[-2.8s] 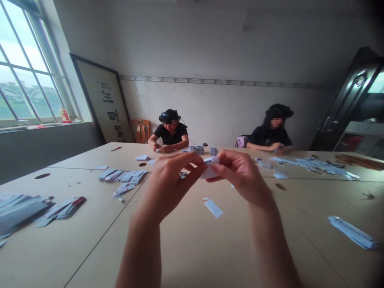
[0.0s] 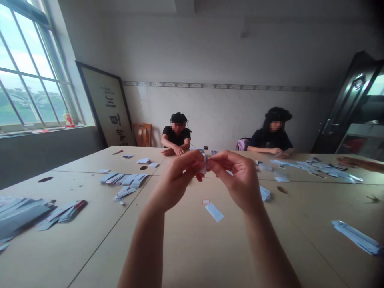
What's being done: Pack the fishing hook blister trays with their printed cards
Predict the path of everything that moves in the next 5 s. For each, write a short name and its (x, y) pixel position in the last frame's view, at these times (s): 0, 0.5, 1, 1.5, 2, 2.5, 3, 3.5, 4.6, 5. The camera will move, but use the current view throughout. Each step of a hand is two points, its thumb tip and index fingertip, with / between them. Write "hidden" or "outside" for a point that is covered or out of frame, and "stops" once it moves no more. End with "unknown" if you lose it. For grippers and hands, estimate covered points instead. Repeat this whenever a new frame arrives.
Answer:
dark printed sticker card: (204, 164) (208, 164) (209, 164) (213, 167) (206, 166) (203, 166) (205, 169) (210, 169) (223, 162) (227, 161)
white sticker backing paper: (203, 166) (206, 166) (208, 166) (212, 168) (205, 166) (202, 167) (203, 169) (209, 174) (209, 170) (208, 169)
left hand: (206, 163)/(203, 174) (208, 162)/(205, 173) (208, 164)/(204, 175) (221, 181)/(216, 181) (223, 178)/(214, 189) (217, 173)/(210, 190) (216, 173)/(213, 190) (213, 172)/(212, 185) (206, 169)/(201, 184) (203, 167)/(198, 182)
right hand: (206, 162)/(207, 165) (211, 160)/(214, 166) (213, 159)/(216, 168) (215, 167)/(213, 169) (216, 177)/(213, 179) (215, 179)/(212, 180) (214, 175)/(215, 181) (216, 169)/(218, 172) (229, 161)/(232, 161) (235, 159)/(237, 160)

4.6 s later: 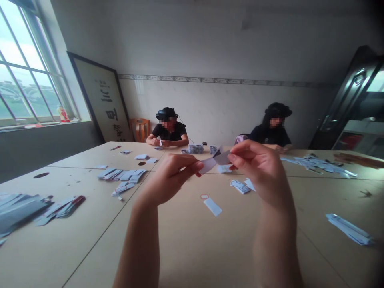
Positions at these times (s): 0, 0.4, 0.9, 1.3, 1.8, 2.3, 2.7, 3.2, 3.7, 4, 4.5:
dark printed sticker card: (222, 158) (225, 157) (232, 152) (233, 150) (231, 150) (232, 148) (222, 156) (221, 153) (225, 147) (226, 146) (246, 127)
white sticker backing paper: (208, 166) (206, 164) (206, 159) (208, 160) (207, 160) (214, 156) (204, 169) (203, 166) (207, 160) (207, 159) (167, 147)
left hand: (204, 164)/(199, 179) (201, 163)/(196, 178) (196, 160)/(193, 176) (198, 160)/(195, 177) (199, 160)/(195, 177) (197, 155)/(202, 142) (207, 152)/(208, 154) (204, 150)/(202, 161) (203, 147)/(203, 155) (203, 147)/(203, 153) (160, 139)/(159, 143)
right hand: (228, 156)/(231, 157) (233, 154)/(236, 155) (243, 147)/(246, 148) (243, 144)/(247, 144) (243, 143)/(245, 143) (239, 144)/(242, 144) (228, 149)/(231, 150) (229, 148)/(233, 148) (236, 143)/(240, 143) (238, 141)/(240, 141) (252, 134)/(247, 132)

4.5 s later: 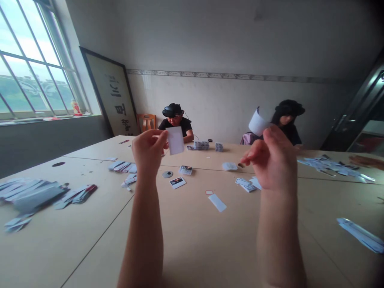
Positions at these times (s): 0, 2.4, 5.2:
dark printed sticker card: (259, 122) (265, 107) hidden
white sticker backing paper: (175, 141) (206, 155) hidden
left hand: (168, 133)/(168, 137) (201, 153)/(202, 156) unknown
right hand: (265, 130)/(259, 127) (229, 143)/(253, 112) unknown

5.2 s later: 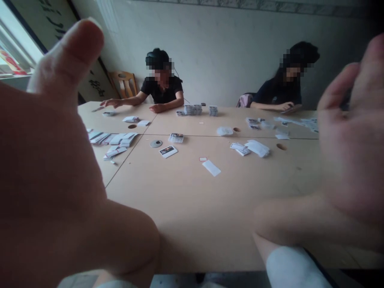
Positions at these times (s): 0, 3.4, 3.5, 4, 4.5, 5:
dark printed sticker card: hidden (220, 106) (211, 122) (209, 139) (206, 148) (212, 151)
clear plastic fishing hook tray: (225, 130) (206, 122) (202, 138) (203, 159) stops
clear plastic fishing hook tray: hidden (207, 126) (202, 142) (203, 163) hidden hidden

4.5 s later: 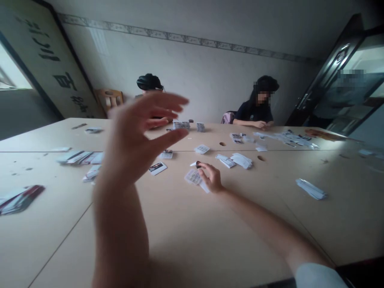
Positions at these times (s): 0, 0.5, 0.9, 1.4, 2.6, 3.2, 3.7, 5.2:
dark printed sticker card: (196, 164) (201, 167) (202, 166) (202, 167) (202, 165) (204, 164) (205, 164) (229, 134)
clear plastic fishing hook tray: (193, 176) (193, 176) (193, 176) (193, 176) (193, 176) (193, 176) (195, 175) (200, 129)
right hand: (200, 169)/(197, 164) (199, 169)/(200, 169) (200, 167)/(201, 163) (200, 165)/(203, 165) (203, 162)/(204, 165) (205, 161)/(206, 163) (204, 162)/(205, 164) (230, 121)/(236, 124)

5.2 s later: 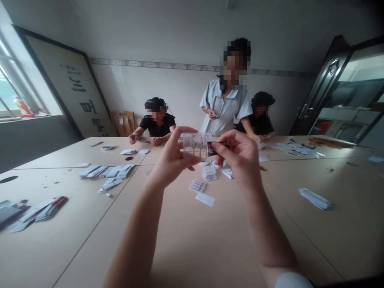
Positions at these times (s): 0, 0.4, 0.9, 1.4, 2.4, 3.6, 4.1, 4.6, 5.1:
dark printed sticker card: (216, 149) (232, 124) (227, 120) (238, 117) (227, 121) (217, 116) (238, 132) (217, 146) (219, 147)
clear plastic fishing hook tray: (194, 146) (192, 141) (205, 155) (207, 146) (207, 144) (200, 147) (196, 146) (204, 147) (211, 152)
left hand: (204, 158)/(195, 135) (199, 152)/(189, 132) (202, 152)/(205, 157) (199, 150)/(195, 129) (199, 149)/(197, 132) (199, 150)/(198, 136) (201, 146)/(198, 142) (210, 150)/(201, 141) (209, 145)/(208, 142)
right hand: (215, 140)/(221, 142) (229, 134)/(238, 122) (214, 146)/(231, 118) (216, 142)/(239, 116) (213, 140)/(229, 119) (210, 148)/(219, 115) (230, 132)/(238, 124) (211, 142)/(218, 144) (213, 143)/(220, 146)

